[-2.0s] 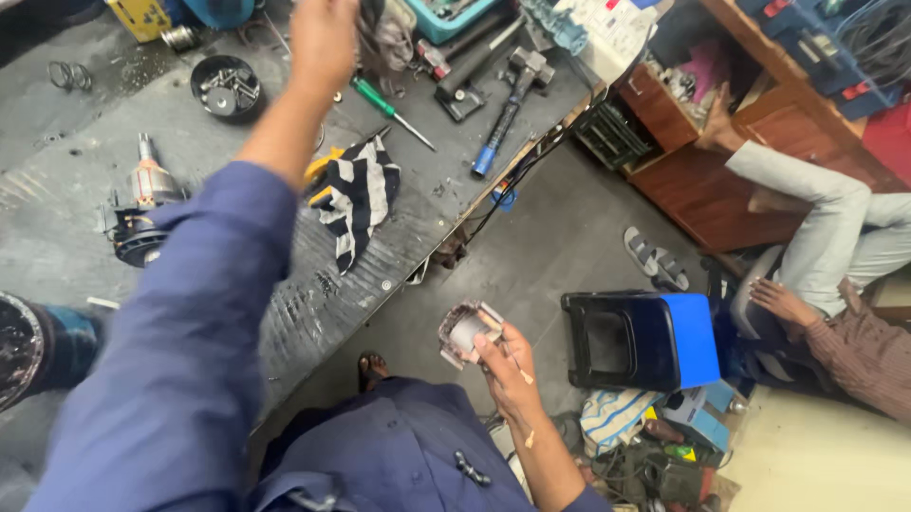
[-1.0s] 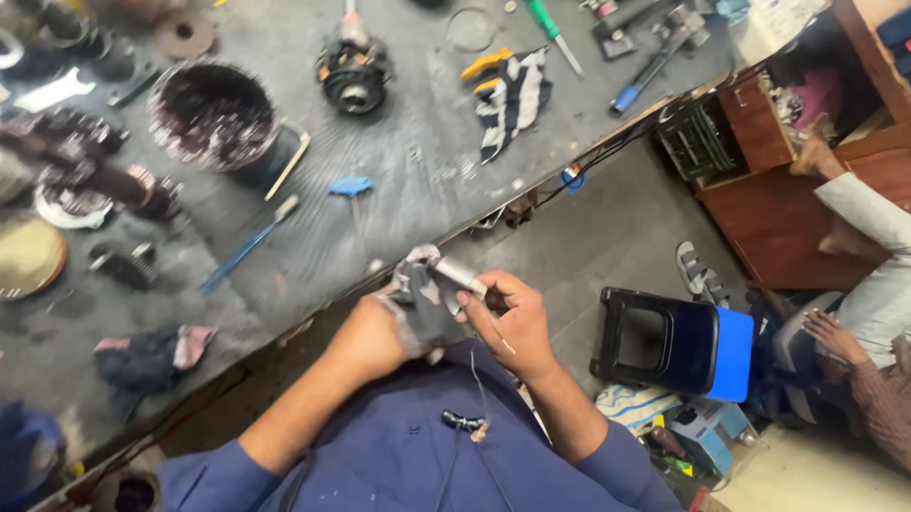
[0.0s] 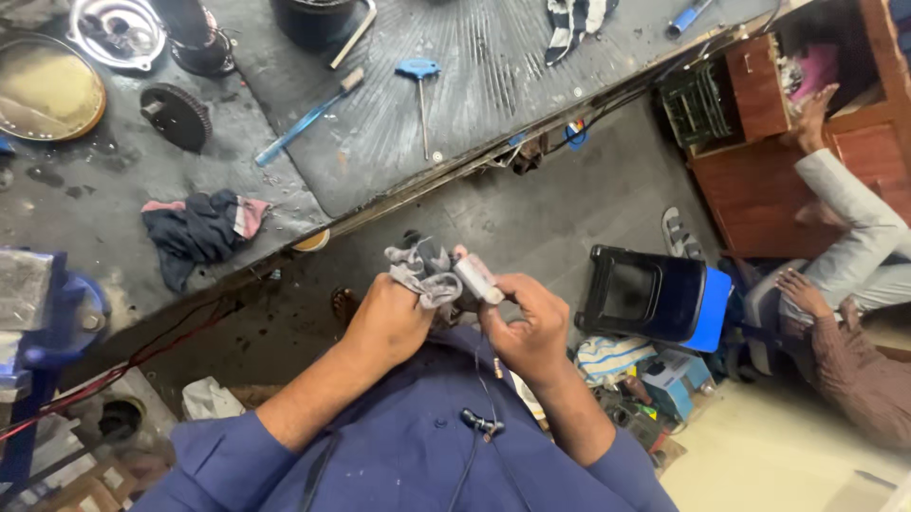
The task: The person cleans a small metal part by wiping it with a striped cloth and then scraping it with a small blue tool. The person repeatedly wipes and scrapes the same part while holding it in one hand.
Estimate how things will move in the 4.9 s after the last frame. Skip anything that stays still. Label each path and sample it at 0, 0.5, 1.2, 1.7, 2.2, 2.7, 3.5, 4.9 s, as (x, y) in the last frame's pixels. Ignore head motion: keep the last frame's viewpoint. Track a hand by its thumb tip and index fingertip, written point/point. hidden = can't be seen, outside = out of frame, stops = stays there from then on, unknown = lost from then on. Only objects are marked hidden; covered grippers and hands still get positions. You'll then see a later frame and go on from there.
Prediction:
small metal motor stator with copper windings: (477, 279) (483, 278) (487, 282) (489, 267) (470, 268) (450, 278) (456, 315) (463, 268)
grey-pink cleaning rag: (424, 270) (417, 258) (408, 247) (404, 233) (440, 251) (433, 271) (458, 274) (445, 228)
left hand: (432, 293)/(445, 288) (442, 303)/(453, 262) (417, 279)/(422, 254) (392, 250)/(393, 249) (414, 248)/(423, 221) (419, 278)/(433, 252) (453, 289)/(466, 250) (421, 237)/(432, 218)
right hand: (486, 296)/(493, 281) (496, 285)/(497, 278) (505, 282)/(494, 260) (506, 270)/(493, 246) (487, 268)/(478, 245) (468, 269)/(464, 263) (477, 290)/(462, 280) (485, 250)/(475, 247)

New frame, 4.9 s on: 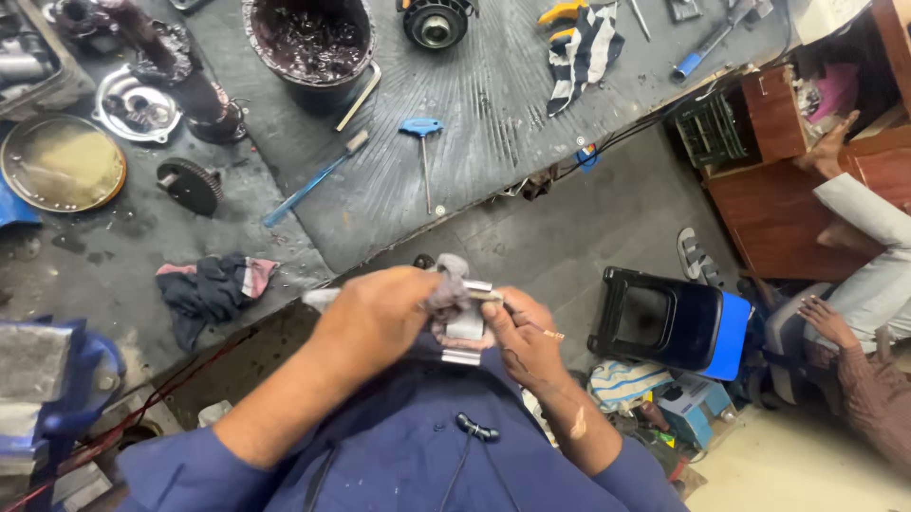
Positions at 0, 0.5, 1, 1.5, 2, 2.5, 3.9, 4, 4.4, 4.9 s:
small metal motor stator with copper windings: (465, 321) (512, 226) (491, 206) (459, 208) (436, 235) (443, 226) (505, 184) (501, 183) (461, 153) (418, 149)
grey-pink cleaning rag: (446, 290) (487, 226) (467, 241) (303, 127) (398, 224) (419, 235) (442, 216) (437, 209) (429, 200) (318, 143)
left hand: (422, 299)/(432, 281) (480, 221)/(483, 191) (456, 216)/(451, 218) (312, 128)/(309, 100) (425, 220)/(432, 190) (426, 231)/(427, 216) (466, 219)/(473, 201) (473, 217)/(471, 197) (448, 183)/(435, 165) (349, 147)/(325, 123)
right hand: (488, 304)/(478, 299) (509, 233)/(495, 218) (487, 223)/(480, 209) (470, 209)/(454, 190) (450, 231)/(442, 215) (456, 231)/(451, 207) (533, 202)/(529, 189) (537, 185)/(544, 159) (567, 185)/(552, 155) (601, 150)/(508, 154)

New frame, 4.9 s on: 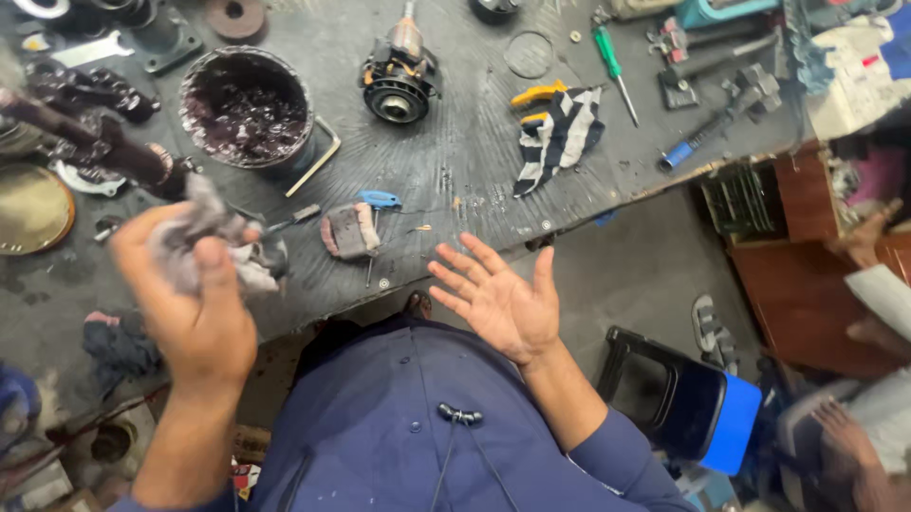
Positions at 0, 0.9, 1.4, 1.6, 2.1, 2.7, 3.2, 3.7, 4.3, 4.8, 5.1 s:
small metal motor stator with copper windings: (350, 230) (350, 230) (367, 227) (365, 224) (374, 223) (349, 233) stops
grey-pink cleaning rag: (206, 239) (276, 232) (347, 237) (340, 232) (355, 230) (290, 244) (205, 269) (315, 286) (348, 328) (298, 210) (381, 271)
left hand: (236, 246)/(226, 214) (337, 248)/(270, 223) (353, 248)/(361, 202) (359, 268)/(361, 225) (366, 244)/(366, 216) (300, 244)/(302, 228) (218, 304)/(224, 276) (333, 329)/(305, 253) (381, 361)/(401, 323) (301, 158)/(356, 155) (387, 314)/(461, 268)
right hand: (551, 247)/(459, 236) (382, 308)/(374, 253) (360, 266)/(349, 186) (364, 257)/(346, 181) (369, 257)/(352, 189) (350, 269)/(338, 180) (360, 271)/(366, 179) (349, 256)/(324, 230) (491, 304)/(380, 273) (368, 383)/(343, 292) (416, 257)/(453, 202)

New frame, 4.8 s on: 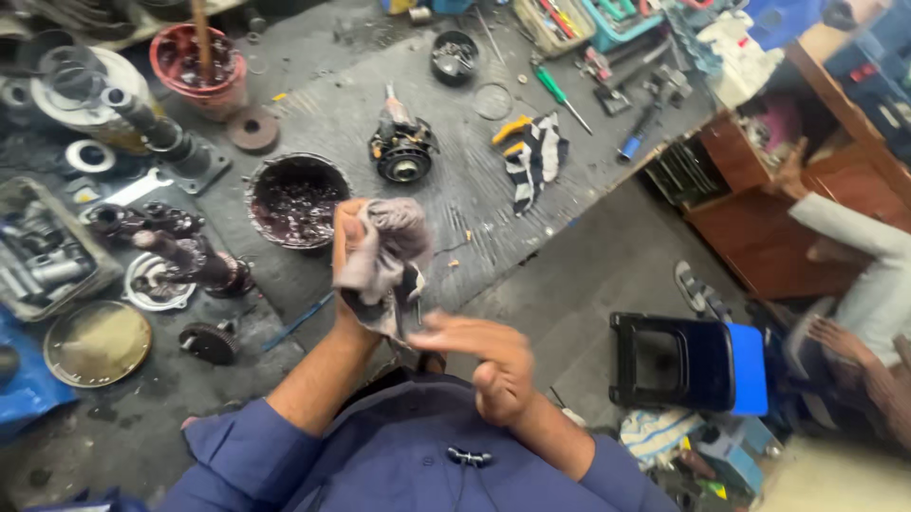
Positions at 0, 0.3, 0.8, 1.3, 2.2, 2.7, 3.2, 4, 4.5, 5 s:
small metal motor stator with copper windings: (396, 279) (396, 279) (396, 279) (396, 279) (392, 284) (400, 277) (450, 262) (455, 265) (479, 272) (479, 266)
grey-pink cleaning rag: (387, 263) (475, 286) (502, 327) (497, 258) (281, 371) stops
blue toothbrush: (299, 323) (299, 323) (299, 323) (299, 323) (299, 323) (284, 323) (15, 425) (272, 341) (417, 295) (476, 283)
left hand: (365, 225)/(396, 214) (470, 329)/(505, 281) (526, 376)/(535, 257) (517, 299)/(506, 259) (330, 329)/(324, 318) (316, 320)/(307, 311) (149, 416)/(61, 401) (105, 387)/(28, 367) (354, 335)/(354, 306) (401, 296)/(417, 280)
right hand: (483, 382)/(425, 324) (479, 277)/(488, 228) (546, 321)/(484, 257) (602, 288)/(478, 229) (414, 318)/(390, 258) (424, 301)/(388, 254) (481, 246)/(425, 246) (463, 276)/(444, 256) (488, 267)/(475, 248) (479, 261)/(465, 240)

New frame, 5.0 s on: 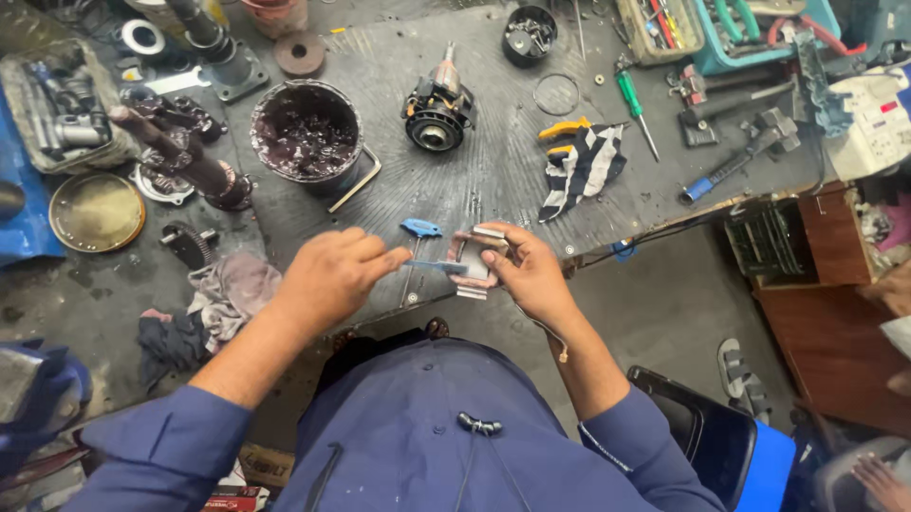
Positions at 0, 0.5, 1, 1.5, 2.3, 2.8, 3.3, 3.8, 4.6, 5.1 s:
small metal motor stator with copper windings: (478, 260) (488, 247) (483, 240) (474, 255) (489, 254) (496, 245) (501, 246) (499, 233) stops
blue toothbrush: (424, 265) (442, 235) (431, 230) (436, 224) (459, 232) (463, 224) (470, 235) (444, 209) (484, 243) (487, 227)
left hand: (382, 262)/(404, 252) (399, 254)/(416, 236) (414, 243)/(400, 240) (414, 232)/(408, 227) (440, 234)/(427, 235) (442, 228)/(429, 231) (447, 247)/(422, 246) (415, 229)/(408, 242) (443, 298)/(461, 250) (448, 278)/(466, 233)
right hand: (481, 256)/(475, 229) (494, 240)/(485, 215) (490, 228)/(489, 202) (486, 252)/(482, 225) (506, 249)/(496, 224) (517, 239)/(505, 215) (504, 233)/(503, 207) (518, 241)/(502, 218) (480, 266)/(517, 216) (478, 261)/(516, 211)

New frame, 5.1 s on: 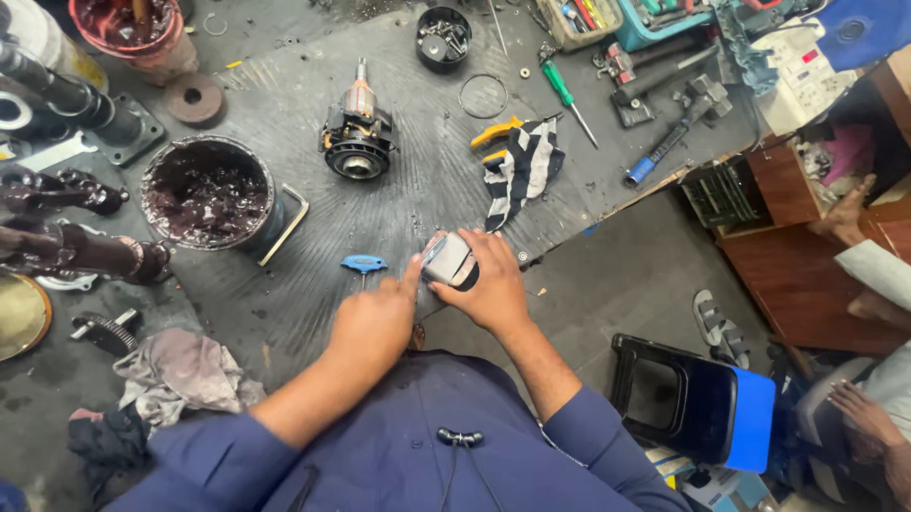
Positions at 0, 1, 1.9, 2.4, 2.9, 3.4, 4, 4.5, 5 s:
small metal motor stator with copper windings: (448, 259) (451, 258) (453, 260) (454, 254) (462, 271) (390, 319) (380, 327) (382, 313) (415, 294)
blue toothbrush: (426, 260) (421, 269) (431, 252) (387, 282) (383, 283) (355, 316) (334, 326) (334, 327) (232, 310)
left hand: (403, 307)/(414, 257) (397, 313)/(410, 266) (399, 312)/(419, 250) (344, 314)/(376, 274) (353, 319)/(365, 284) (296, 369)/(321, 334) (279, 379)/(308, 342) (291, 373)/(317, 338) (197, 359)/(211, 322)
right hand: (431, 284)/(460, 227) (432, 284)/(459, 224) (434, 285)/(461, 226) (438, 283)/(462, 229) (450, 279)/(451, 247) (395, 304)/(399, 291) (380, 314)/(377, 300) (385, 300)/(393, 288) (415, 286)/(430, 261)

